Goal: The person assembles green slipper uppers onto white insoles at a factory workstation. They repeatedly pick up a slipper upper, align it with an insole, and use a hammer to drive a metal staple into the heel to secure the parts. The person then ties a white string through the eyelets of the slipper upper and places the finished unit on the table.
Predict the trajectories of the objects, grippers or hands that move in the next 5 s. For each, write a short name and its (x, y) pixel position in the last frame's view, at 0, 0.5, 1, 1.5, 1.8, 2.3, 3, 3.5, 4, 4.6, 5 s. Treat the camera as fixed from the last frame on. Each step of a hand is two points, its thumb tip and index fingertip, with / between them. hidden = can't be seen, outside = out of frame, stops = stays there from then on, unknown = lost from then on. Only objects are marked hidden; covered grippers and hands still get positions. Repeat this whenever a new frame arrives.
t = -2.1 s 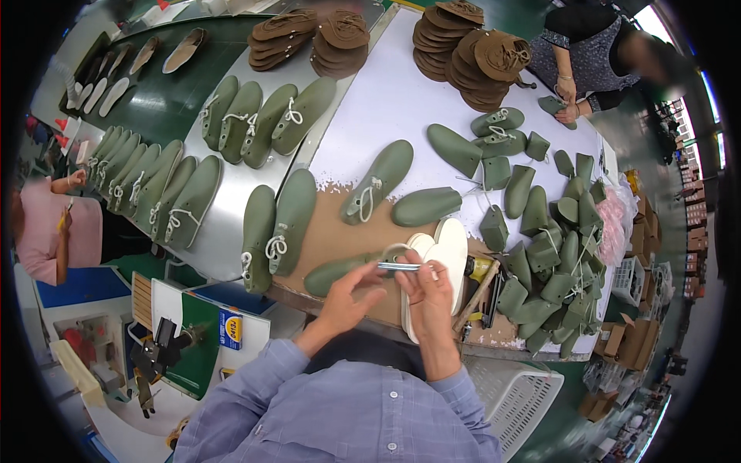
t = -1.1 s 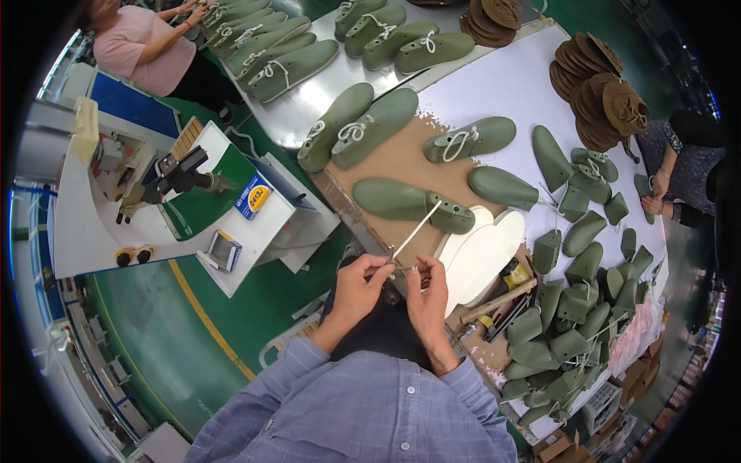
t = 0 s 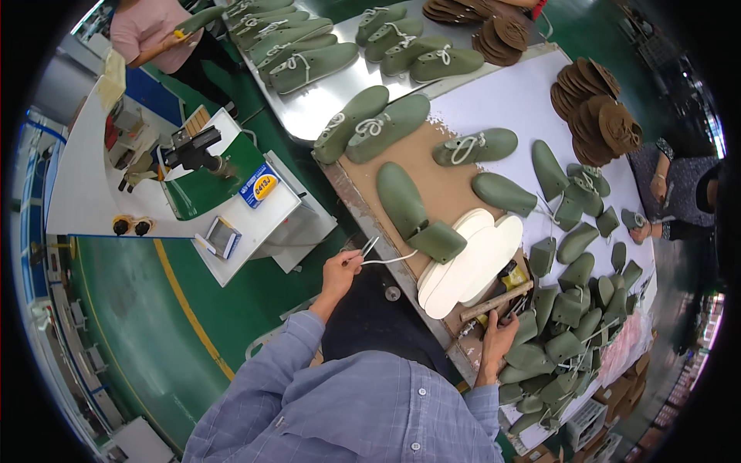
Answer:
wooden-handled hammer: (497, 301) (500, 303) (389, 252) (400, 230) (403, 233) (406, 241) (398, 229) (389, 248) (393, 245) (397, 250) (472, 302)
left hand: (360, 256)/(360, 251) (368, 247)/(366, 245) (369, 240)/(366, 240) (372, 241)/(370, 242) (372, 239)/(371, 243) (372, 241)/(369, 241) (369, 242)/(367, 244) stops
right hand: (496, 311)/(514, 311) (506, 293)/(515, 293) (406, 280)/(407, 258) (400, 260)/(400, 243) (402, 259)/(406, 241) (401, 265)/(401, 250) (398, 262)/(398, 238) (398, 270)/(396, 246) (400, 271)/(398, 252) (401, 272)/(402, 261) (463, 313)/(470, 299)

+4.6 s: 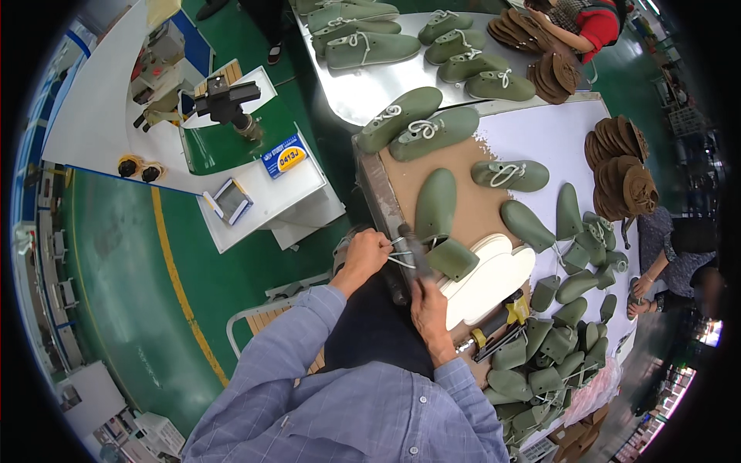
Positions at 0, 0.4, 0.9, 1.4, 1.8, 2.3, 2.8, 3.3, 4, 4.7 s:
green shoe last with white cord: (440, 225) (440, 225) (485, 210) (468, 197) (451, 193) (448, 194) (446, 196) stops
wooden-handled hammer: (418, 257) (476, 322) (493, 342) stops
left hand: (389, 246)/(386, 243) (389, 247)/(383, 244) (477, 292)/(495, 268) (451, 242)/(467, 228) (447, 230)/(455, 211) stops
right hand: (416, 280)/(419, 269) (466, 331)/(476, 319) (530, 281)/(512, 267) (549, 298)/(546, 287) (481, 243)/(485, 238) (467, 230)/(467, 236) (480, 211)/(485, 216) (472, 223)/(471, 225) (474, 260)/(470, 263) (475, 242)/(476, 241)

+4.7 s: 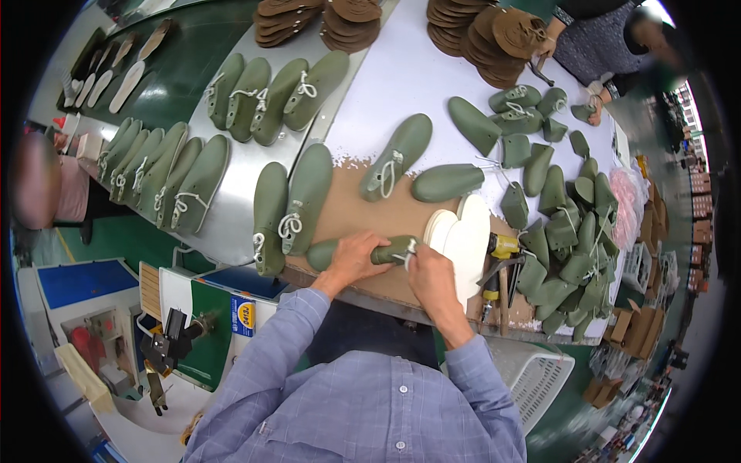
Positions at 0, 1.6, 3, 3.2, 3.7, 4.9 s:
green shoe last with white cord: (364, 252) (361, 253) (347, 151) (344, 154) (311, 156) (311, 156)
wooden-handled hammer: (504, 296) (432, 271) (498, 302) stops
green shoe last with white cord: (396, 156) (396, 156) (397, 165) (393, 165) (340, 181) (340, 181)
green shoe last with white cord: (304, 199) (304, 199) (304, 199) (304, 199) (269, 192) (268, 198)
green shoe last with white cord: (270, 218) (270, 218) (270, 218) (270, 218) (246, 205) (247, 226)
green shoe last front piece: (447, 182) (447, 182) (447, 182) (447, 182) (449, 178) (354, 254)
green shoe last heel piece: (514, 205) (514, 205) (514, 205) (514, 205) (514, 205) (430, 184)
left hand: (389, 263)/(385, 244) (387, 268)/(384, 247) (343, 155)/(362, 155) (331, 186)/(347, 180) (276, 217)/(274, 183) (383, 267)/(403, 247)
right hand: (417, 254)/(419, 248) (430, 293)/(442, 269) (390, 168)/(403, 161) (380, 179)/(399, 157) (403, 177)/(411, 166) (422, 180)/(445, 167)

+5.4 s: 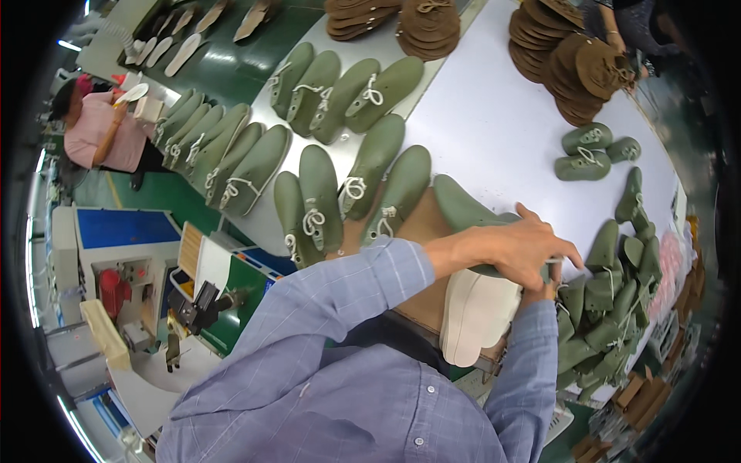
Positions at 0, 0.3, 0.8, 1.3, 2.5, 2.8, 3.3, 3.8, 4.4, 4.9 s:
green shoe last front piece: (498, 264) (514, 206) (454, 276) (372, 285) (372, 292) (371, 293) (372, 294) (364, 306) (377, 353) (372, 337)
green shoe last heel piece: (504, 226) (512, 231) (527, 242) (442, 260) (429, 283) (429, 284) (430, 282) (421, 300) (414, 374) hidden
left hand: (531, 282)/(573, 270) (547, 249)/(579, 244) (471, 336)/(520, 337) (415, 301)/(418, 262) (420, 296)/(413, 277) (419, 295)/(413, 277) (424, 312)/(423, 295) (397, 362)/(401, 358) (413, 408)/(414, 398) (376, 375)/(380, 375)
right hand: (525, 217)/(522, 216) (546, 207)/(532, 211) (553, 231)/(522, 214) (461, 281)/(448, 267) (449, 307)/(453, 293) (455, 299)/(452, 286) (457, 298)/(449, 293) (400, 368)/(399, 355) (431, 389)/(432, 380) (540, 347)/(546, 341)

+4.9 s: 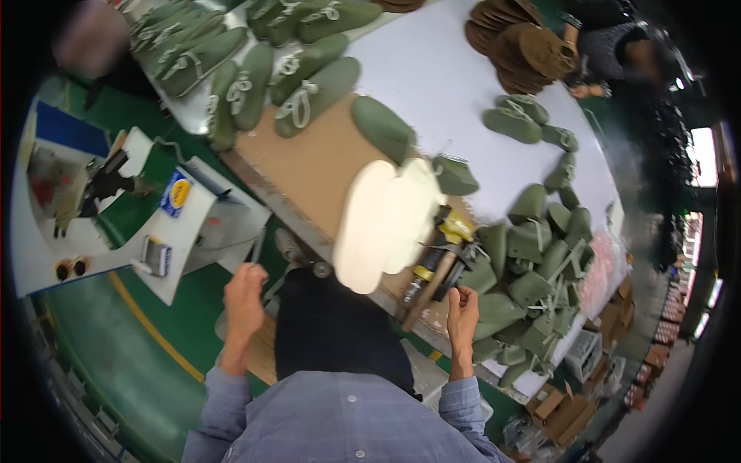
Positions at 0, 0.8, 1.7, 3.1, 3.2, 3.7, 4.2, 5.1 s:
wooden-handled hammer: (430, 289) (344, 226) (314, 204) (319, 205) (328, 218) (452, 253) (450, 288) (450, 288)
green shoe last front piece: (258, 214) (261, 232) (266, 235) (265, 224) (271, 221) (251, 268) (127, 204) (277, 161)
green shoe last heel piece: hidden hidden hidden hidden hidden hidden (178, 148) (335, 173)
left hand: (253, 267)/(259, 275) (288, 223)/(292, 236) (290, 221)/(289, 236) (287, 220)/(286, 239) (290, 219)/(288, 239) (252, 231)/(246, 252) (284, 197)/(271, 186) (316, 193)/(327, 161)
right hand: (454, 290)/(461, 288) (355, 269)/(354, 246) (319, 240)/(320, 216) (318, 241)/(316, 230) (321, 249)/(318, 238) (448, 278)/(450, 264) (327, 129)/(278, 108) (371, 156)/(371, 154)

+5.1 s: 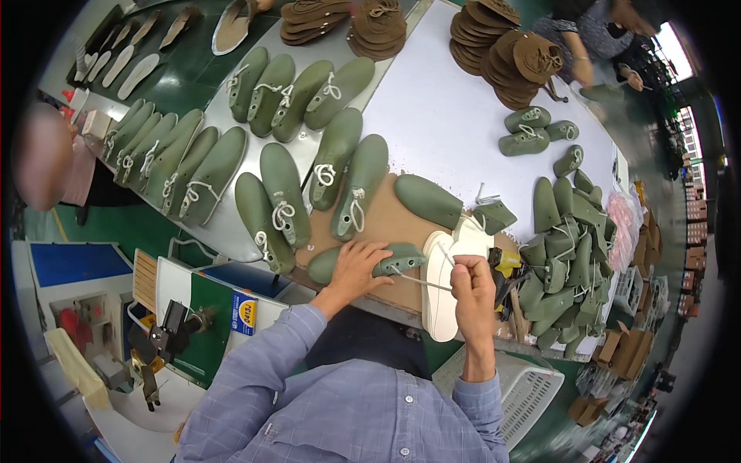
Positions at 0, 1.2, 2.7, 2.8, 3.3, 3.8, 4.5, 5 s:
wooden-handled hammer: (516, 313) (516, 313) (533, 299) (543, 291) (438, 272) (445, 273) (524, 301) (532, 316)
green shoe last front piece: (342, 264) (339, 263) (341, 263) (339, 264) (339, 263) (340, 272) (344, 268) (488, 155)
green shoe last heel piece: (399, 258) (397, 254) (396, 255) (394, 256) (395, 254) (396, 261) (395, 258) (455, 145)
left hand: (389, 280)/(388, 250) (383, 272)/(383, 248) (377, 275)/(376, 250) (377, 275)/(376, 249) (381, 277)/(381, 253) (382, 280)/(380, 256) (382, 275)/(379, 248) (463, 162)/(464, 141)
right hand: (454, 267)/(451, 262) (412, 264)/(413, 260) (521, 317)/(528, 306) (517, 317)/(527, 303) (442, 303)/(445, 281) (448, 306)/(454, 284) (510, 320)/(521, 308) (512, 288)/(519, 279)

